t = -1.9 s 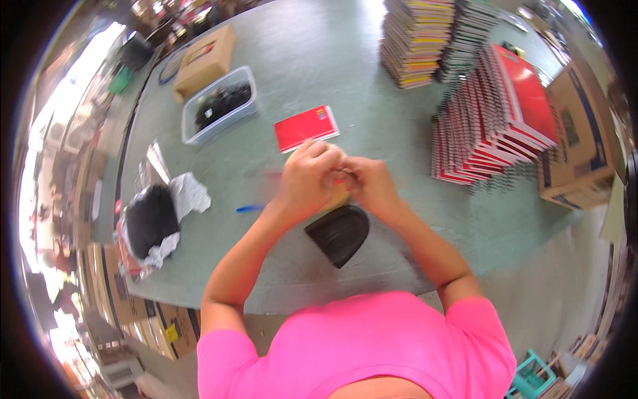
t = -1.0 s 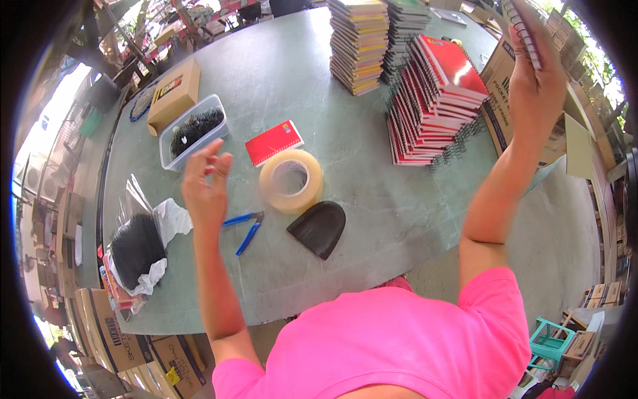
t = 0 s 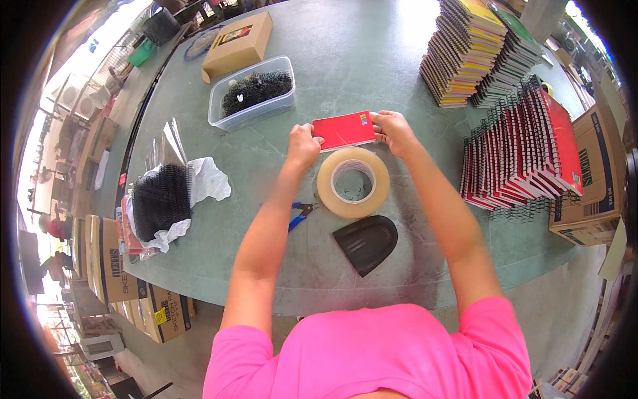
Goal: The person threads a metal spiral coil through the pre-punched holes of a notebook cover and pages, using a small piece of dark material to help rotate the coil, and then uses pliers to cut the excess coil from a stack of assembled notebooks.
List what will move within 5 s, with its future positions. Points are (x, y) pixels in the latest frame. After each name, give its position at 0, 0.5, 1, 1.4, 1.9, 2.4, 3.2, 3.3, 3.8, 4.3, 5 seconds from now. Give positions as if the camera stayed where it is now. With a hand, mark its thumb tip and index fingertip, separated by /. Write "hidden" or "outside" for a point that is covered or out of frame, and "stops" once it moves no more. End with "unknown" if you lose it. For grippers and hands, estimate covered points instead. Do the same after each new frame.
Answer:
small red notebook: (344, 131) (351, 120) (356, 163) (361, 169) (351, 179) (352, 179) (351, 171) (350, 172) (348, 167) (350, 169) (353, 171)
black spiral coil: hidden hidden hidden hidden hidden hidden (261, 237) (259, 254) (242, 236) (281, 190) (309, 171)
black spiral coil: hidden hidden hidden hidden hidden hidden hidden (240, 230) (234, 218) (228, 206) (228, 206)
left hand: (321, 138)/(312, 129) (326, 131)/(321, 108) (348, 173)/(343, 158) (353, 183)/(349, 171) (215, 180)/(207, 170) (205, 175)/(201, 162) (262, 181)/(264, 181) (259, 181)/(264, 185) (250, 245)/(237, 236) (288, 178)/(291, 165) (289, 169)/(284, 169)
right hand: (364, 113)/(365, 117) (372, 106)/(366, 112) (373, 163)/(377, 147) (365, 176)/(375, 160) (352, 176)/(349, 172) (354, 177)/(354, 173) (349, 168)/(348, 165) (349, 167)/(348, 164) (349, 161)/(347, 160) (348, 167)/(340, 158) (344, 165)/(337, 162)

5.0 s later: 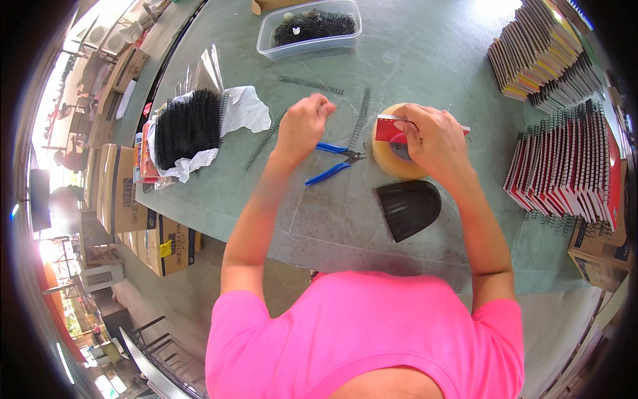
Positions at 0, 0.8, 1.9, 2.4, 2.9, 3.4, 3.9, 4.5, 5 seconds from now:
small red notebook: (411, 130) (414, 122) (419, 124) (416, 126) (424, 130) (422, 134) (421, 129) (437, 135) (442, 137)
black spiral coil: (360, 120) (367, 110) (367, 115) (356, 112) (353, 123) (344, 112) (364, 104) (364, 94) (365, 85)
dark rounded rubber piece: (409, 208) (409, 208) (409, 208) (415, 213) (423, 227) (384, 168) (391, 155) (412, 142) (426, 145)
left hand: (339, 113)/(333, 112) (362, 116)/(360, 114) (356, 120)/(353, 112) (408, 201)/(402, 190) (423, 221)/(436, 194) (378, 136)/(387, 117) (386, 130)/(393, 112) (402, 115)/(408, 101) (419, 119)/(427, 99)
right hand: (404, 121)/(397, 116) (402, 114)/(397, 111) (389, 111)/(392, 104) (391, 114)/(392, 104) (439, 137)/(439, 127) (431, 127)/(431, 122) (427, 134)/(428, 127) (437, 130)/(428, 127) (468, 127)/(430, 127)

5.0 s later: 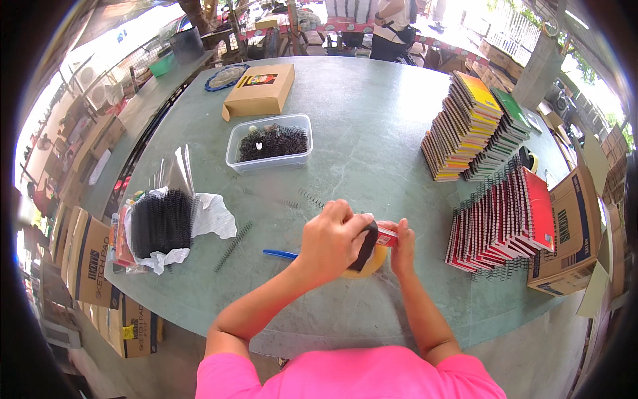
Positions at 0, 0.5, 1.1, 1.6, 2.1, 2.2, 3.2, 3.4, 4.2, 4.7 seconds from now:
small red notebook: (382, 234) (373, 236) (378, 241) (371, 239) (368, 239) (370, 236) (361, 235) (363, 234) stops
black spiral coil: (315, 200) (369, 223) (314, 229) (365, 234) (305, 225) (311, 220) (359, 231) (364, 230) stops
dark rounded rubber piece: (365, 246) (353, 254) (353, 306) stops
left hand: (359, 226)/(364, 211) (345, 226)/(348, 212) (366, 256)/(369, 246) (357, 244)/(358, 230) (359, 237)/(359, 230) (363, 235)/(363, 230) (357, 232)/(357, 220) (356, 234)/(355, 223) (361, 232)/(362, 220) (365, 231)/(366, 218)
right hand: (403, 222)/(372, 228) (407, 215)/(373, 224) (375, 248)/(375, 233) (379, 245)/(385, 234) (379, 238)/(376, 231) (377, 236)/(375, 229) (371, 234)/(367, 227) (371, 234)/(368, 225) (375, 234)/(372, 224) (378, 233)/(374, 221)

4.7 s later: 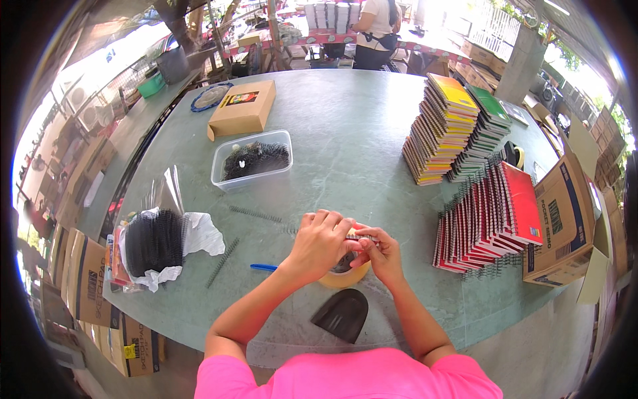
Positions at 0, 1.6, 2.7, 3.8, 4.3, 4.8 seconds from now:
small red notebook: (349, 241) (328, 239) (517, 190) (522, 201) stops
black spiral coil: (350, 237) (314, 229) (497, 186) (508, 197) stops
left hand: (346, 240)/(346, 228) (370, 249)/(368, 241) (531, 229)/(537, 211) (493, 145)/(484, 145) (462, 173)/(466, 178) (457, 191)/(457, 192)
right hand: (360, 241)/(355, 230) (366, 245)/(365, 244) (575, 226)/(563, 204) (540, 185)/(527, 173) (516, 217)/(502, 201) (504, 226)/(492, 212)

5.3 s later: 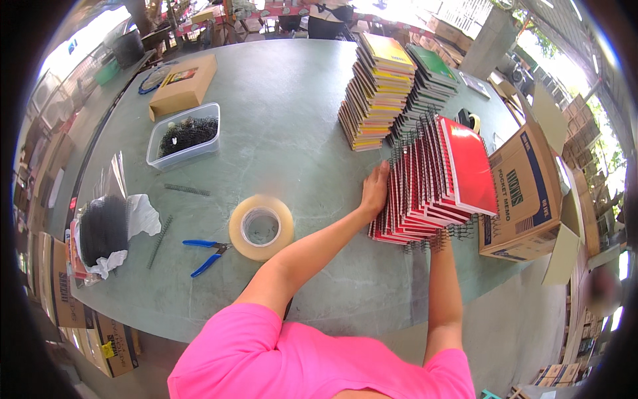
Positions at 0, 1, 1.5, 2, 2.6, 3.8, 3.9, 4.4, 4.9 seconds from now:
small red notebook: (469, 166) (466, 202) (466, 202) (466, 202) (466, 202) (466, 202) (466, 202) (462, 203) (457, 203)
black spiral coil: (446, 160) (447, 210) (447, 210) (447, 210) (447, 210) (447, 210) (447, 210) (439, 202) hidden
dark rounded rubber piece: (274, 294) (274, 294) (274, 294) (274, 294) (272, 278) (194, 259) stops
roll of clear packing tape: (261, 227) (262, 224) (261, 162) stops
blue-handled cutting pliers: (210, 252) (210, 252) (210, 252) (203, 256) (317, 303) (323, 231) (310, 232) (345, 276) (309, 240)
stack of red spiral notebooks: (429, 186) (417, 217) (417, 217) (417, 217) (417, 217) (417, 217) (417, 217) (415, 214) (407, 224)
left hand: (380, 164)/(383, 167) (291, 256)/(295, 231) (265, 195)/(269, 173) (209, 263)/(195, 242) (300, 302)/(305, 288) (331, 234)/(324, 222) (326, 239)/(320, 227) (350, 286)/(349, 268) (311, 248)/(306, 235)
right hand: (452, 201)/(438, 185) (446, 257)/(449, 250) (413, 278)/(430, 269) (450, 212)/(445, 199) (424, 222)/(413, 210) (462, 194)/(449, 188) (493, 172)/(472, 161) (425, 153)/(416, 144) (413, 153)/(407, 145)

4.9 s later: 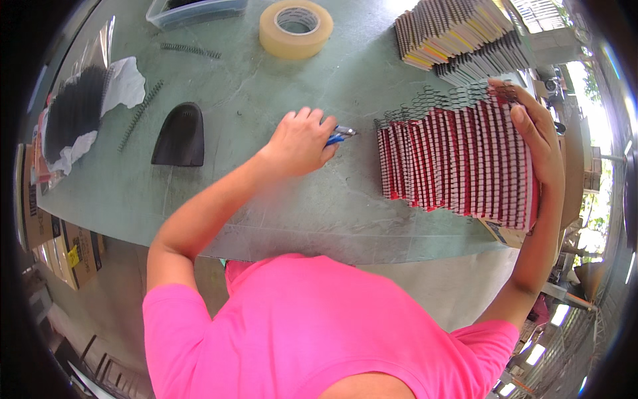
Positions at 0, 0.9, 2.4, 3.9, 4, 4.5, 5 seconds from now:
blue-handled cutting pliers: (337, 137) (355, 140) (373, 95) (385, 95) (386, 95) (350, 113) (374, 148)
stack of red spiral notebooks: (459, 162) (456, 163) (456, 164) (462, 172) (461, 173) (465, 174) (458, 159)
left hand: (330, 146)/(328, 129) (371, 135)/(370, 142) (387, 119)/(383, 104) (395, 111)/(387, 106) (396, 114)/(388, 109) (373, 113)/(366, 121) (392, 150)/(391, 155)
right hand: (517, 105)/(495, 89) (513, 108)/(496, 95) (517, 104)/(500, 93) (467, 174)/(450, 156) (466, 175)/(448, 156) (532, 173)/(506, 148) (540, 109)/(518, 78)

